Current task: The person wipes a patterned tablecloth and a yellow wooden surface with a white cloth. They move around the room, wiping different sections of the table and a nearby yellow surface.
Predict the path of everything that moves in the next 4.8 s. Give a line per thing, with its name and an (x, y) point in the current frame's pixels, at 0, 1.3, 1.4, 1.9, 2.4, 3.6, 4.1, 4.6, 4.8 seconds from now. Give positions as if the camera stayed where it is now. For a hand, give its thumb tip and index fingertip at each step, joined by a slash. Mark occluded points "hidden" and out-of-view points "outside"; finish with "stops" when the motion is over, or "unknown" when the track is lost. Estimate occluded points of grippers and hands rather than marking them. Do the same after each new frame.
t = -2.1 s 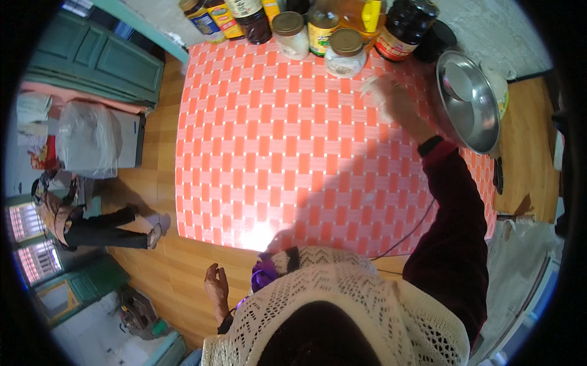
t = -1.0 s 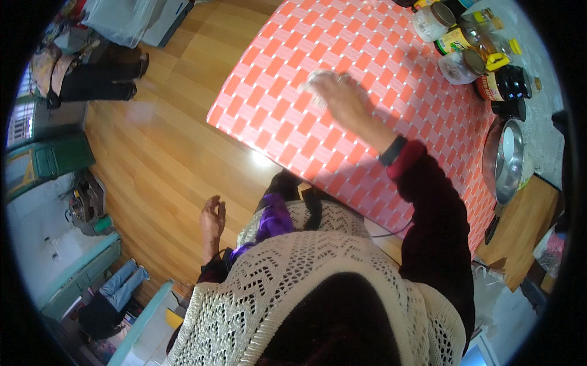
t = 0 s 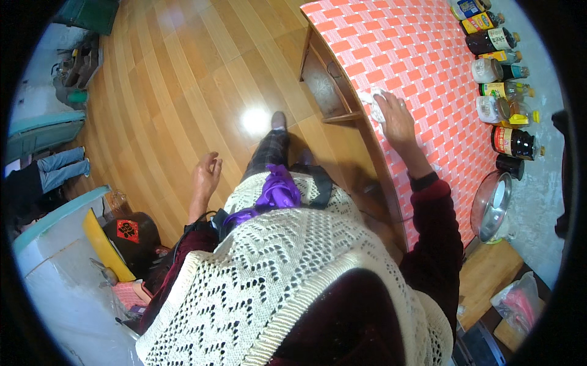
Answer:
white cloth: (374, 104) (344, 70) (338, 60) (339, 65) (386, 34) (340, 21) (389, 25) (376, 56) (398, 55)
left hand: (220, 161)/(217, 155) (165, 162)/(164, 158) (164, 161)/(163, 157) (163, 159)/(163, 156) (171, 163)/(169, 159) (169, 171)/(167, 169) (169, 162)/(168, 159) (165, 165)/(162, 162) (161, 174)/(159, 170)
right hand: (385, 113)/(379, 97) (356, 70)/(349, 53) (350, 58)/(343, 42) (349, 67)/(342, 51) (395, 35)/(393, 20) (344, 19)/(344, 14) (389, 23)/(390, 13) (377, 56)/(376, 47) (398, 47)/(399, 43)

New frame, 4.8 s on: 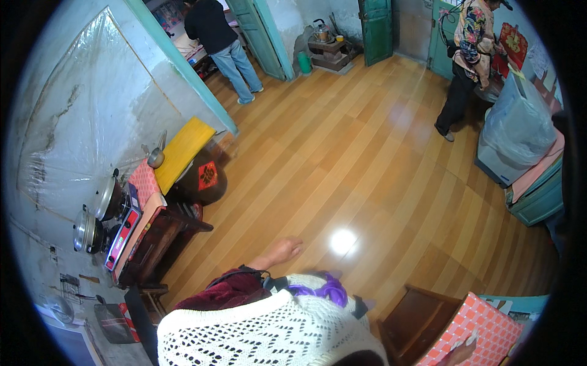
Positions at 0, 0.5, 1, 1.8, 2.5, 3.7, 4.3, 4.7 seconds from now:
white cloth: (465, 341) (442, 326) (445, 321) (442, 311) (427, 365) outside outside outside
left hand: (301, 250)/(301, 244) (290, 226)/(293, 220) (290, 222)/(292, 217) (290, 218)/(292, 214) (295, 229)/(297, 223) (289, 241)/(292, 234) (304, 241)/(307, 234) (309, 254)/(310, 247)
right hand: (470, 338)/(474, 335) (436, 339)/(447, 329) (443, 327)/(453, 321) (441, 319)/(448, 313) outside/(435, 365) outside outside outside

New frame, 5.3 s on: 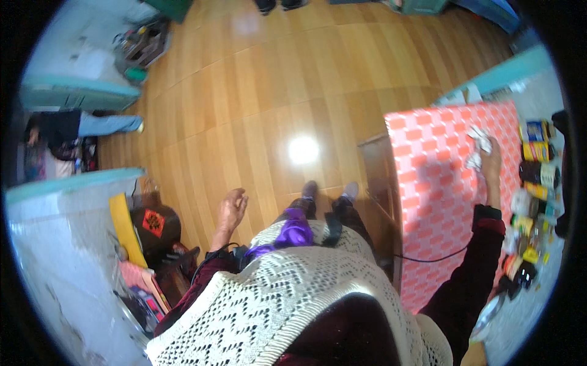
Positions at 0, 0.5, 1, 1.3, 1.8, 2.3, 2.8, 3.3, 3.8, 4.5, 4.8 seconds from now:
white cloth: (479, 145) (430, 120) (440, 233) (441, 163) (473, 252) (460, 255) (419, 291) (417, 308) (413, 315) (461, 279) (450, 284)
left hand: (244, 199)/(241, 193) (228, 211)/(225, 206) (233, 207)/(232, 201) (234, 216)/(232, 210) (263, 245)/(258, 238) (261, 259)/(257, 252) (257, 262)/(254, 254) (259, 262)/(258, 255) (289, 272)/(288, 265) (306, 279)/(306, 273) (304, 264)/(304, 258)
right hand: (483, 148)/(489, 137) (428, 127)/(432, 113) (434, 238)/(444, 228) (442, 171)/(445, 157) (469, 261)/(478, 252) (457, 263)/(465, 255) (416, 300)/(422, 293) (413, 314)/(422, 309) (411, 324)/(416, 316) (460, 287)/(468, 277) (447, 289)/(454, 282)

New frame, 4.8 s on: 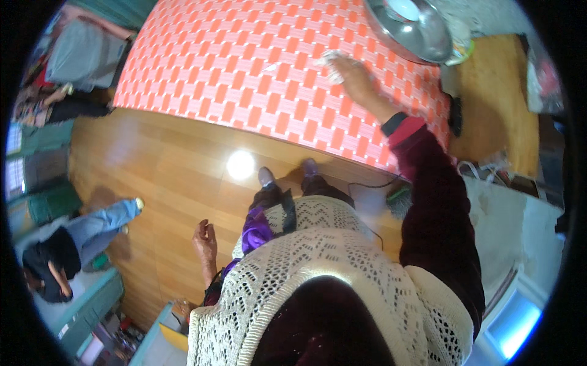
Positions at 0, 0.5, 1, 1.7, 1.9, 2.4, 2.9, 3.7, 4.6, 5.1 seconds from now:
white cloth: (333, 66) (412, 100) (370, 89) (387, 72) (345, 127) (367, 120) (285, 125) (317, 104) (290, 93) (290, 80)
left hand: (210, 225)/(206, 221) (194, 203)/(192, 199) (200, 212)/(197, 207) (221, 220)/(217, 216) (231, 218)/(227, 214) (224, 227)/(220, 224) (207, 239)/(203, 235) (199, 237)/(196, 233) (196, 244)/(194, 240) (195, 246)/(192, 243)
right hand: (343, 72)/(331, 59) (417, 108)/(414, 93) (379, 103)/(367, 85) (399, 84)/(390, 71) (363, 136)/(347, 129) (379, 131)/(369, 115) (300, 125)/(286, 115) (321, 108)/(320, 93) (309, 99)/(292, 89) (305, 82)/(294, 75)

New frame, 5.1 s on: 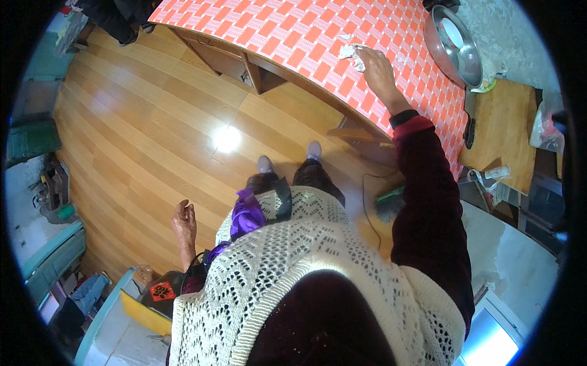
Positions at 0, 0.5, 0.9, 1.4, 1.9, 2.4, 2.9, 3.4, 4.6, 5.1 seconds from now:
white cloth: (353, 56) (352, 59) (351, 65) (357, 54) (356, 54) (355, 55) (360, 60) (352, 79) (262, 55) (232, 46)
left hand: (190, 205)/(187, 201) (195, 206)/(190, 201) (201, 205)/(197, 201) (207, 207)/(203, 203) (210, 204)/(205, 199) (209, 202)/(204, 198) (207, 202)/(202, 197) (205, 203)/(201, 199) (186, 215)/(184, 213) (181, 205)/(179, 203)
right hand: (367, 62)/(358, 52) (365, 64)/(357, 55) (367, 73)/(356, 61) (355, 74)/(362, 47) (355, 69)/(362, 46) (355, 69)/(362, 46) (370, 67)/(364, 50) (371, 87)/(356, 77) (284, 56)/(265, 45) (246, 43)/(230, 33)

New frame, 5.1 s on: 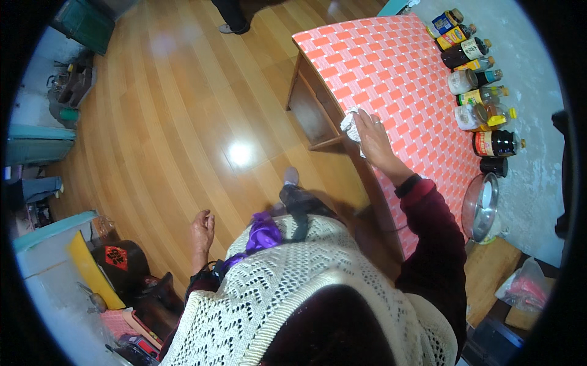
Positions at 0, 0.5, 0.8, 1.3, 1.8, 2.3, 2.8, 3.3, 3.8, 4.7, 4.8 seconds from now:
white cloth: (352, 126) (322, 77) (317, 77) (309, 74) (370, 70) (297, 80) (389, 114) (359, 118) (438, 130) (352, 32) (340, 38)
left hand: (211, 217)/(208, 213) (210, 202)/(206, 198) (181, 208)/(178, 205) (160, 218)/(158, 215) (158, 218)/(155, 215) (153, 202)/(151, 197) (151, 182)/(150, 178) (151, 186)/(150, 182) (165, 158)/(163, 154) (162, 163)/(159, 160) (161, 162)/(159, 160)
right hand: (364, 133)/(358, 115) (330, 78)/(326, 63) (325, 71)/(324, 62) (312, 65)/(310, 57) (375, 62)/(380, 55) (309, 95)/(303, 82) (393, 119)/(400, 105) (360, 129)/(363, 112) (441, 129)/(444, 120) (357, 41)/(351, 30) (346, 50)/(340, 38)

